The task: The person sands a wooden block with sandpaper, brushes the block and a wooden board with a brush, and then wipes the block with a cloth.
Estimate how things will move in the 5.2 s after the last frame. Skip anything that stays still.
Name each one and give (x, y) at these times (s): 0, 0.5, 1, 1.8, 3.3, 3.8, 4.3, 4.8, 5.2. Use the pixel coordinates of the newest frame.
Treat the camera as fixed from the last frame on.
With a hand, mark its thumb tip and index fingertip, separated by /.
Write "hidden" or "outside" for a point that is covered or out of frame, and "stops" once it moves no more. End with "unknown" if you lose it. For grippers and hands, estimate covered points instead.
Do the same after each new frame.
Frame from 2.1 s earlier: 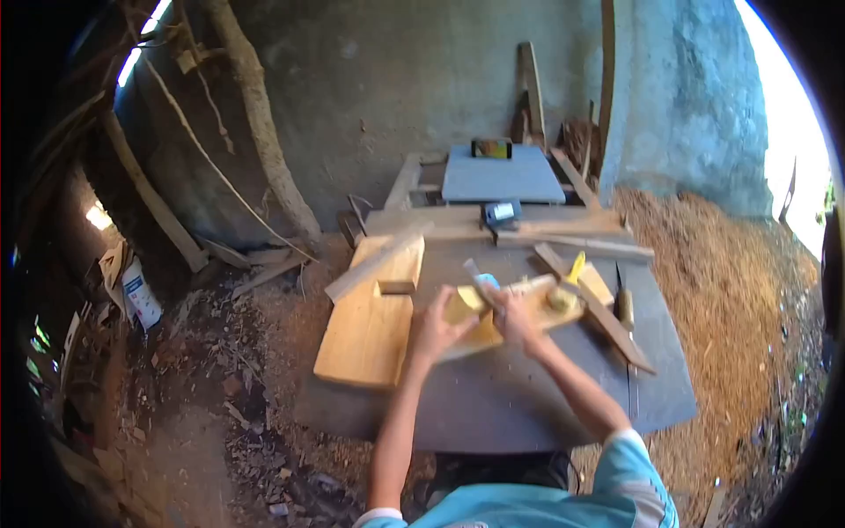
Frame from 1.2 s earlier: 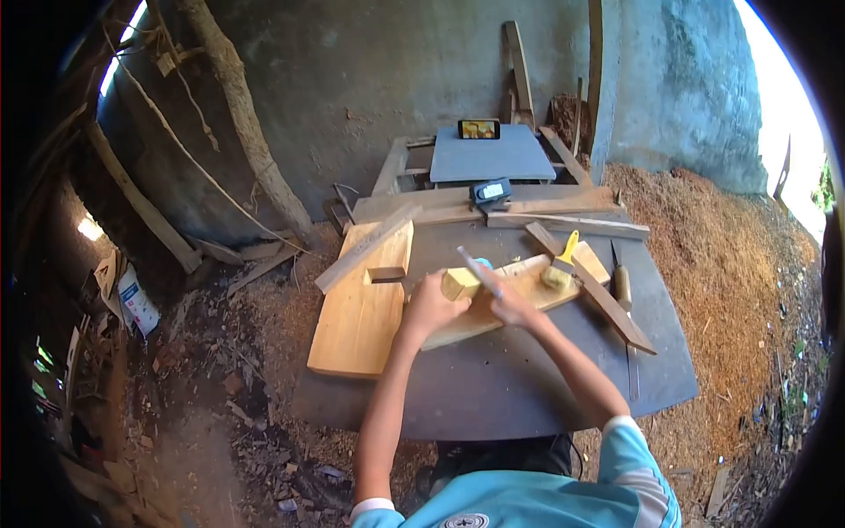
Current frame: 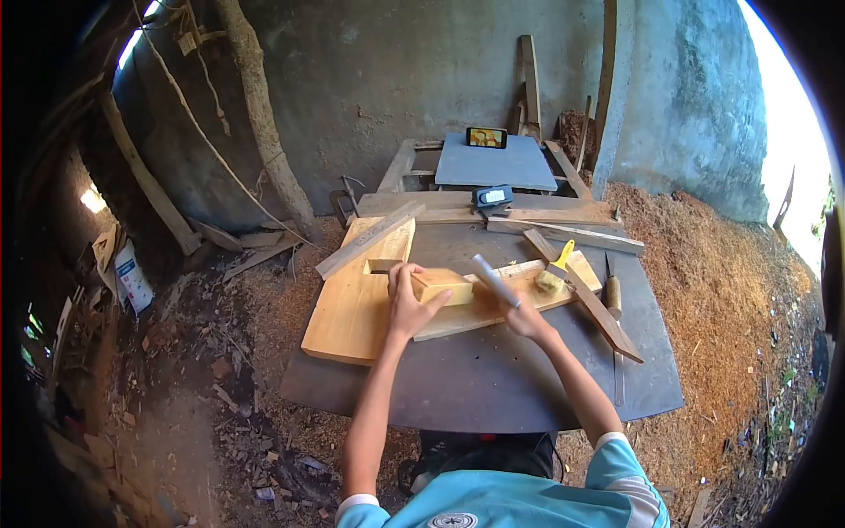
small wooden block: (442, 288) (445, 304) (438, 291) (440, 296) (449, 289) (489, 276) (476, 290) (453, 279) (453, 283)
blue sandpaper sheet: (495, 280) (449, 272) (435, 305) (480, 290) (503, 288) (464, 269) (537, 268) (589, 267) (589, 267)
yellow-handled paintbrush: (557, 267) (557, 267) (557, 267) (557, 267) (557, 267) (557, 267) (557, 267) (555, 255) (525, 229)
left hand: (449, 295)/(418, 266) (457, 309)/(422, 273) (449, 308)/(422, 276) (452, 308)/(418, 278) (444, 277)/(423, 271) (479, 311)/(467, 295) (477, 313)/(459, 293) (460, 290)/(440, 267) (459, 308)/(436, 249)
right hand: (504, 308)/(489, 282) (476, 308)/(445, 278) (472, 317)/(454, 296) (502, 291)/(499, 284) (507, 295)/(503, 284) (454, 307)/(447, 285) (564, 254)/(567, 234) (541, 269)/(550, 257) (523, 248)/(524, 221)

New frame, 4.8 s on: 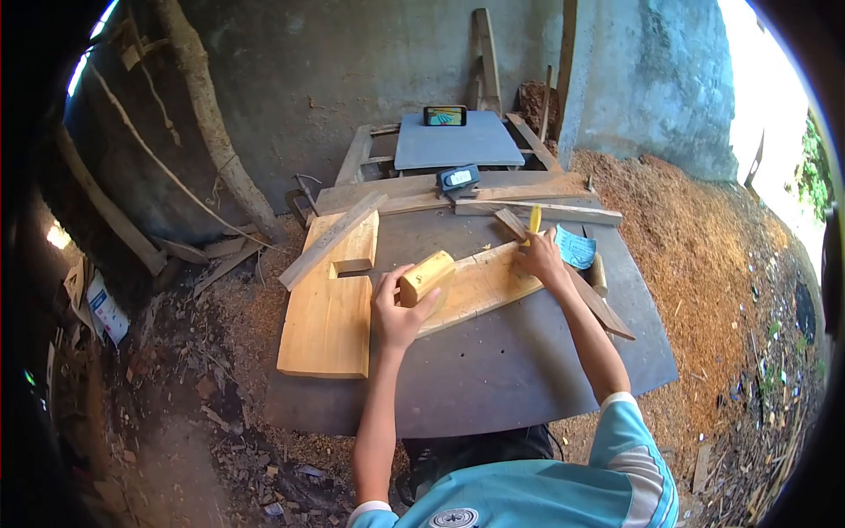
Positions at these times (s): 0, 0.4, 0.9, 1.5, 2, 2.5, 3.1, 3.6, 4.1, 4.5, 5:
small wooden block: (426, 277) (428, 281) (427, 278) (412, 276) (403, 280) (417, 290) (457, 298) (454, 303) (444, 289) (442, 303) (442, 290)
yellow-handled paintbrush: (532, 235) (501, 215) (481, 260) (461, 270) (456, 266) (450, 258) (470, 273) (473, 261) (476, 238) (471, 261) (465, 245)
left hand: (436, 288)/(411, 265) (437, 310)/(404, 245) (447, 306)/(425, 252) (434, 301)/(407, 255) (430, 299)/(403, 255) (439, 303)/(422, 271) (468, 326)/(450, 270) (468, 321)/(448, 264) (456, 315)/(438, 259) (456, 316)/(444, 259) (449, 316)/(438, 260)
right hand: (518, 251)/(527, 237) (500, 236)/(498, 206) (469, 265)/(461, 244) (446, 277)/(440, 271) (427, 267)/(433, 272) (428, 257)/(424, 257) (459, 284)/(464, 273) (455, 267)/(462, 262) (457, 239)/(470, 238) (446, 270)/(462, 272) (448, 249)/(457, 250)

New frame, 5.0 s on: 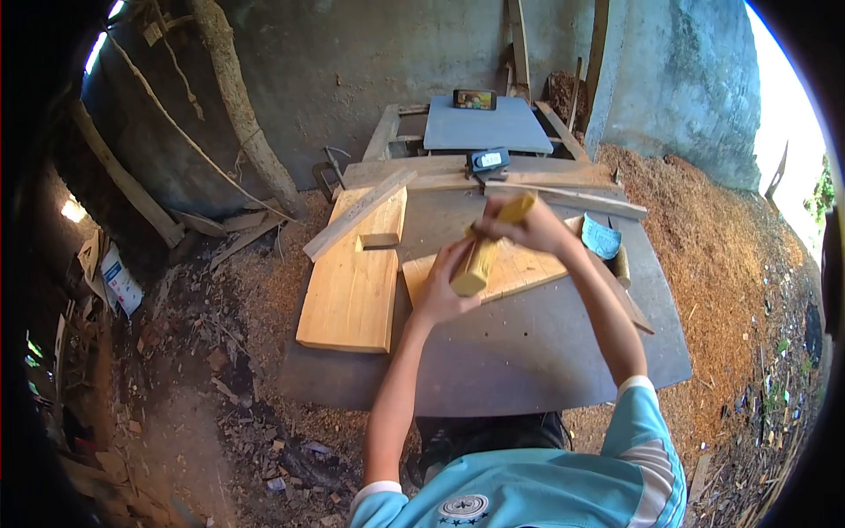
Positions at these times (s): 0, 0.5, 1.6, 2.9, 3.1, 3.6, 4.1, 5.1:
small wooden block: (471, 268) (469, 270) (472, 267) (475, 254) (482, 259) (490, 262) (495, 271) (507, 254)
yellow-handled paintbrush: (500, 222) (519, 236) (519, 254) (520, 236) (521, 232) (532, 300) (538, 292) (540, 311)
left hand: (476, 294)/(469, 238) (486, 294)/(469, 235) (469, 278)/(439, 230) (448, 216)/(475, 218) (457, 216)/(482, 216) (468, 218)/(504, 223) (506, 239)/(512, 229) (523, 210)/(528, 215)
right hand: (482, 225)/(491, 227) (489, 245)/(500, 239) (504, 269)/(502, 260) (496, 246)/(494, 249) (500, 228)/(505, 225) (512, 298)/(512, 295) (505, 293)/(503, 289) (525, 309)/(520, 298)

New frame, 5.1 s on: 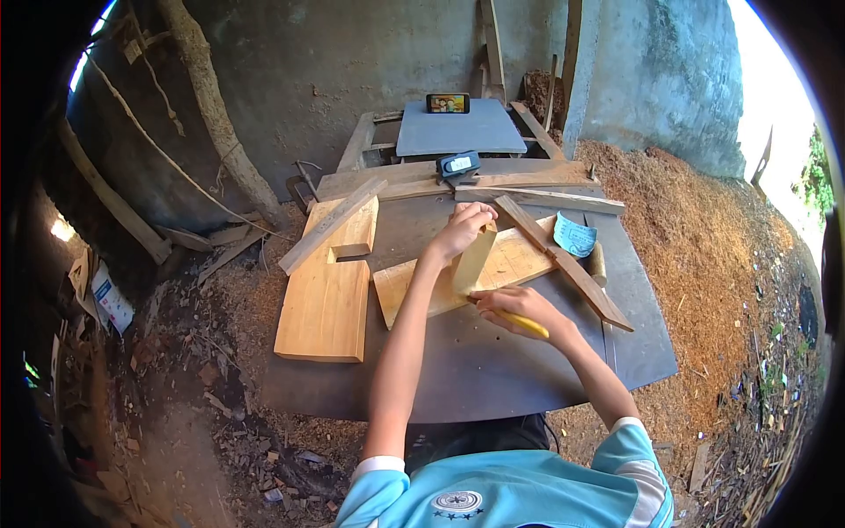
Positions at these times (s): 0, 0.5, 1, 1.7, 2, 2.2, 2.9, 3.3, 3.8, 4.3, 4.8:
small wooden block: (474, 259) (477, 262) (466, 254) (461, 250) (464, 239) (470, 253) (466, 254) (464, 251) (462, 242) (457, 239) (462, 234)
yellow-handled paintbrush: (508, 315) (504, 322) (514, 287) (497, 317) (493, 288) (503, 293) (496, 312) (494, 317) (504, 298) (531, 235) (517, 233)
left hand: (488, 214)/(495, 218) (493, 217)/(491, 217) (470, 204)/(464, 218) (464, 201)/(463, 214) (465, 204)/(463, 217) (479, 209)/(473, 218) (476, 207)/(470, 212) (467, 202)/(469, 201) (473, 203)/(476, 200) (456, 198)/(468, 201) (474, 182)/(475, 198)
right hand: (492, 314)/(487, 303) (494, 322)/(487, 318) (504, 294)/(496, 281) (492, 335)/(486, 327) (488, 297)/(483, 293) (491, 298)/(486, 294) (491, 323)/(485, 319) (484, 315)/(481, 314) (498, 298)/(495, 299) (519, 238)/(516, 234) (506, 235)/(498, 222)

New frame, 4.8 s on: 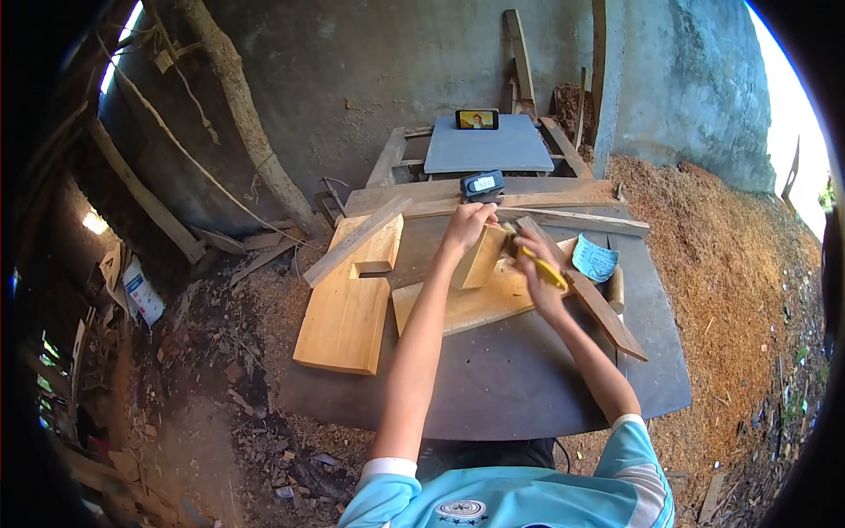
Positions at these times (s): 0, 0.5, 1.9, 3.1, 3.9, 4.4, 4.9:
small wooden block: (479, 256) (489, 255) (466, 249) (437, 258) (445, 278) (447, 282) (430, 273)
yellow-handled paintbrush: (531, 257) (510, 279) (513, 276) (472, 320) (475, 266) (482, 256) (486, 225)
left hand: (492, 205)/(494, 221) (495, 203)/(491, 227) (463, 207)/(450, 227) (407, 241)/(433, 241) (420, 243)/(446, 247) stops
right hand: (519, 260)/(512, 247) (505, 284)/(497, 277) (504, 275)/(499, 274) (471, 334)/(461, 327) (481, 275)/(464, 265) (493, 270)/(481, 264) (488, 233)/(483, 225)

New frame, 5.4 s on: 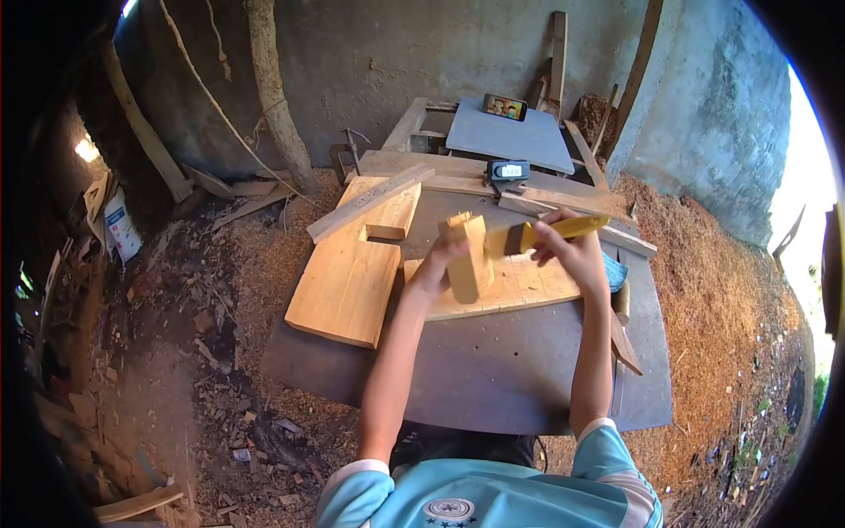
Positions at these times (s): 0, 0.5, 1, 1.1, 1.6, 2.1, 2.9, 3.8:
small wooden block: (467, 257) (479, 240) (485, 245) (485, 246) (480, 240) (480, 244) (474, 230) (489, 244)
yellow-handled paintbrush: (539, 235) (545, 225) (552, 226) (552, 247) (550, 221) (515, 242) (559, 220) (556, 235)
left hand: (469, 239)/(475, 222) (495, 274)/(477, 208) (497, 276)/(484, 213) (496, 273)/(484, 210) (491, 268)/(475, 206) (493, 264)/(478, 210) (490, 260)/(465, 199) (503, 267)/(485, 210)
right hand: (538, 224)/(537, 226) (554, 209)/(550, 225) (551, 213)/(549, 234) (542, 224)/(544, 239) (558, 210)/(547, 222) (502, 256)/(509, 249) (569, 209)/(559, 212) (571, 209)/(551, 230)

